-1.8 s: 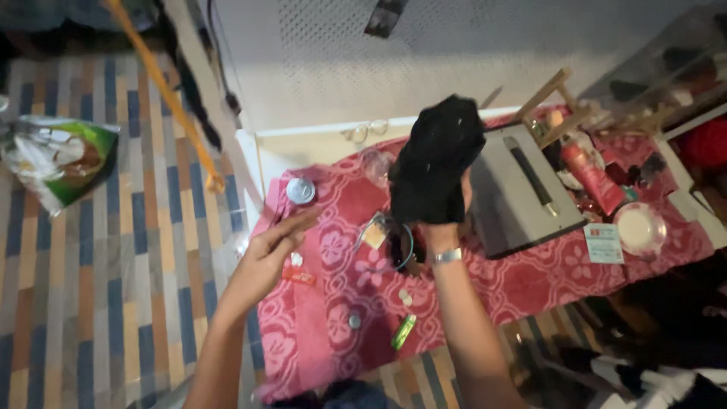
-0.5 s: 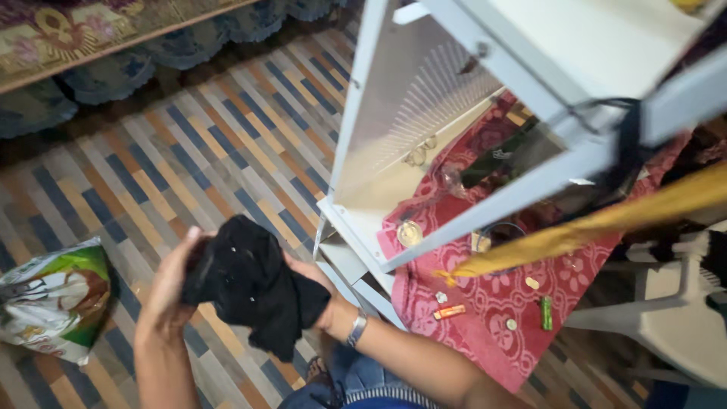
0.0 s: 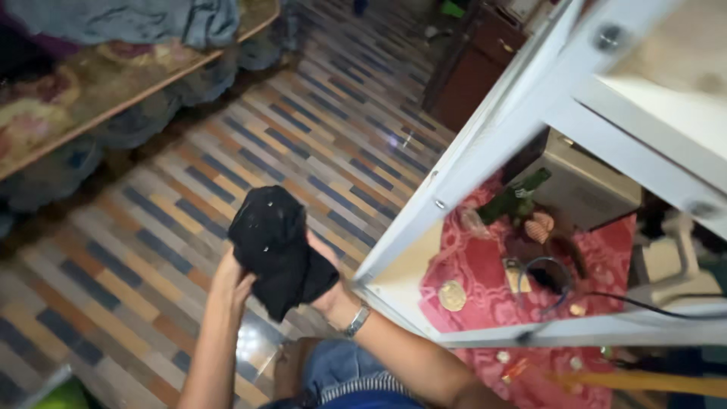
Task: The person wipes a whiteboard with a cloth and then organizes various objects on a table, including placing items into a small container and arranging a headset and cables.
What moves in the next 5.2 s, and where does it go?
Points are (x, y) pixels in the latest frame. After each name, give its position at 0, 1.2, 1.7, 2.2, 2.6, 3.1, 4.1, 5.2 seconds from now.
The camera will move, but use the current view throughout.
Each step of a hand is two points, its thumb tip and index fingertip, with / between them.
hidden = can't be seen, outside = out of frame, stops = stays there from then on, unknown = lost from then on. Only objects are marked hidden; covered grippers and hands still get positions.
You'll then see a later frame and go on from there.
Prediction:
black cloth: (278, 252) (462, 118) (530, 76) (518, 97) (547, 38) (529, 75) (464, 108) (478, 95)
left hand: (247, 218)/(262, 207) (354, 71)/(362, 92) (422, 72)/(426, 88) (429, 78)/(430, 95) (427, 76)/(430, 92) (429, 69)/(435, 80) (419, 68)/(424, 75) (425, 64)/(430, 73)
right hand: (304, 221)/(270, 217) (442, 124)/(474, 105) (512, 82)/(527, 66) (501, 98)/(516, 92) (529, 51)/(547, 27) (513, 81)/(526, 62) (456, 110)/(475, 100) (472, 97)/(486, 92)

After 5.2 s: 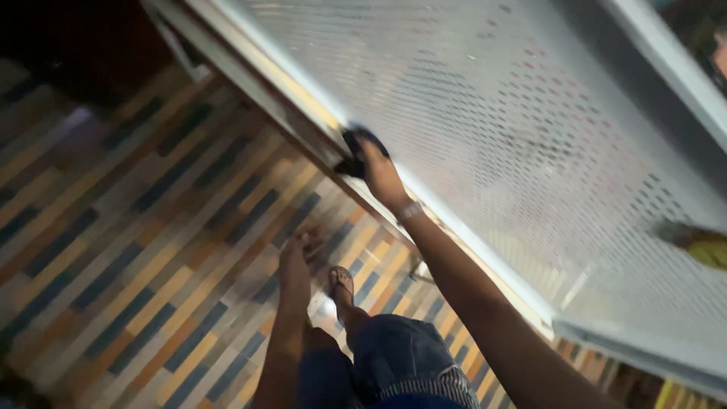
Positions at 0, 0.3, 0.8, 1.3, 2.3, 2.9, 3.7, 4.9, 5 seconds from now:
black cloth: (361, 150) (472, 260) (557, 301) (549, 250) (537, 247) (546, 241) (549, 237) (540, 224) (542, 199)
left hand: (303, 235)/(313, 226) (367, 237)/(380, 231) (413, 267)/(425, 264) (380, 278)/(392, 275) (377, 274)/(388, 270) (402, 274)/(411, 272) (413, 263)/(422, 263) (404, 264)/(413, 263) (400, 263)/(410, 262)
right hand: (361, 160)/(360, 137) (477, 263)/(478, 245) (597, 314)/(609, 318) (529, 226)/(543, 225) (546, 230)/(559, 230) (561, 225)/(573, 234) (534, 227)/(542, 222) (517, 218)/(524, 197) (517, 197)/(527, 174)

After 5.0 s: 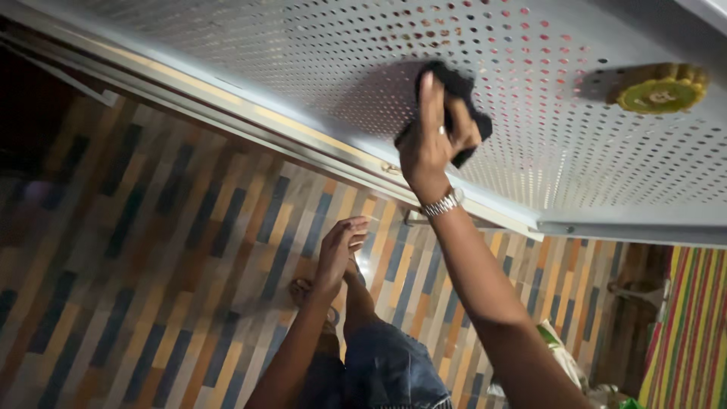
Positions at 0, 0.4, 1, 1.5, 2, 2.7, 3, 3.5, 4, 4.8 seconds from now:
black cloth: (452, 106) (415, 58) outside outside outside outside outside outside (140, 67) (492, 222)
left hand: (351, 226)/(363, 221) (330, 227)/(343, 219) (267, 242)/(283, 231) (175, 227)/(189, 215) outside/(25, 143) outside outside outside (38, 129)/(69, 130) (405, 249)/(414, 251)
right hand: (429, 112)/(422, 82) (400, 74)/(382, 42) outside outside outside outside outside outside (139, 89)/(107, 40) (479, 231)/(484, 202)

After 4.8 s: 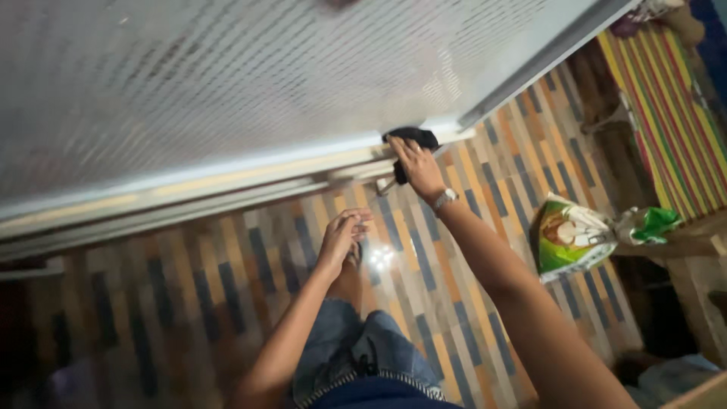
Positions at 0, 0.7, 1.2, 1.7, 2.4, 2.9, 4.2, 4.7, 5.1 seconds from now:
black cloth: (412, 148) (456, 134) (454, 131) (533, 160) (531, 21) outside outside stops
left hand: (355, 218)/(366, 215) (413, 153)/(417, 147) (513, 204)/(501, 195) (596, 212)/(583, 206) (555, 24)/(550, 32) outside outside outside outside
right hand: (408, 162)/(394, 135) (459, 142)/(443, 124) (455, 164)/(451, 142) (542, 139)/(545, 158) outside/(527, 4) outside outside outside outside

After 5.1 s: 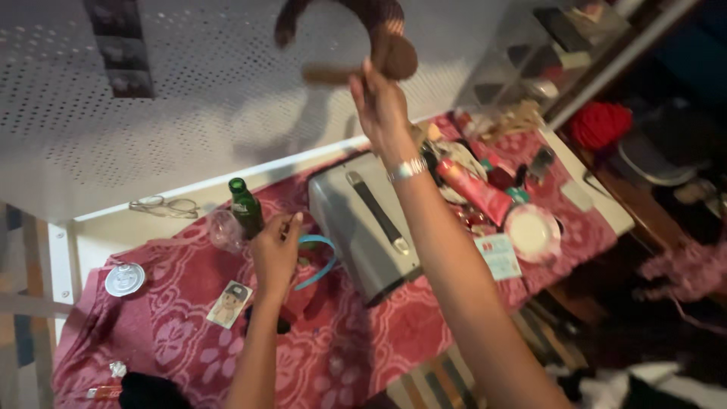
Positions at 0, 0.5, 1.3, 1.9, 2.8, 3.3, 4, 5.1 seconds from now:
brown mouse-ear headband with bow: (369, 23) outside (313, 2) stops
thin blue headband: (316, 259) (306, 238) (296, 133) (442, 36) hidden hidden (301, 39) hidden
red headband with green leaves: (309, 286) (309, 286) (309, 286) (309, 286) (309, 286) (297, 262) (283, 193) (225, 27)
left hand: (299, 216)/(295, 219) (276, 224)/(283, 230) (323, 170)/(318, 163) (367, 123)/(367, 95) (303, 142)/(301, 128) (278, 261)/(268, 253) (241, 211)/(239, 186) (211, 189)/(185, 158)
right hand: (371, 67)/(369, 70) outside (335, 116)/(332, 136) (445, 71)/(446, 58) unknown

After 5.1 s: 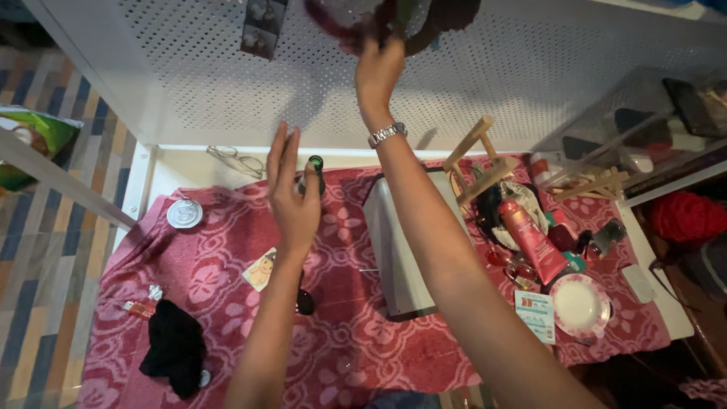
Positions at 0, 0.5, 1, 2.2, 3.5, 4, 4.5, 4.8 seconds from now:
red headband with green leaves: (375, 19) (421, 32) hidden hidden hidden hidden (391, 44) (391, 44)
cream lace headband with veil: (523, 204) (523, 204) (523, 204) (523, 204) (550, 206) (506, 177) (468, 164) (465, 141)
pink lotion tube: (532, 241) (532, 241) (532, 241) (543, 223) (524, 278) stops
left hand: (307, 166)/(297, 130) (330, 167)/(325, 134) (360, 156)/(357, 129) (594, 240)/(592, 231) (619, 170)/(610, 146) (533, 179)/(520, 163) (409, 153)/(420, 137) (405, 115)/(393, 97)
right hand: (371, 20)/(370, 26) (409, 4)/(411, 11) (399, 53)/(407, 45) (539, 246)/(552, 225) (628, 199)/(615, 187) (616, 173)/(607, 164) (580, 136)/(561, 142) (571, 127)/(547, 136)

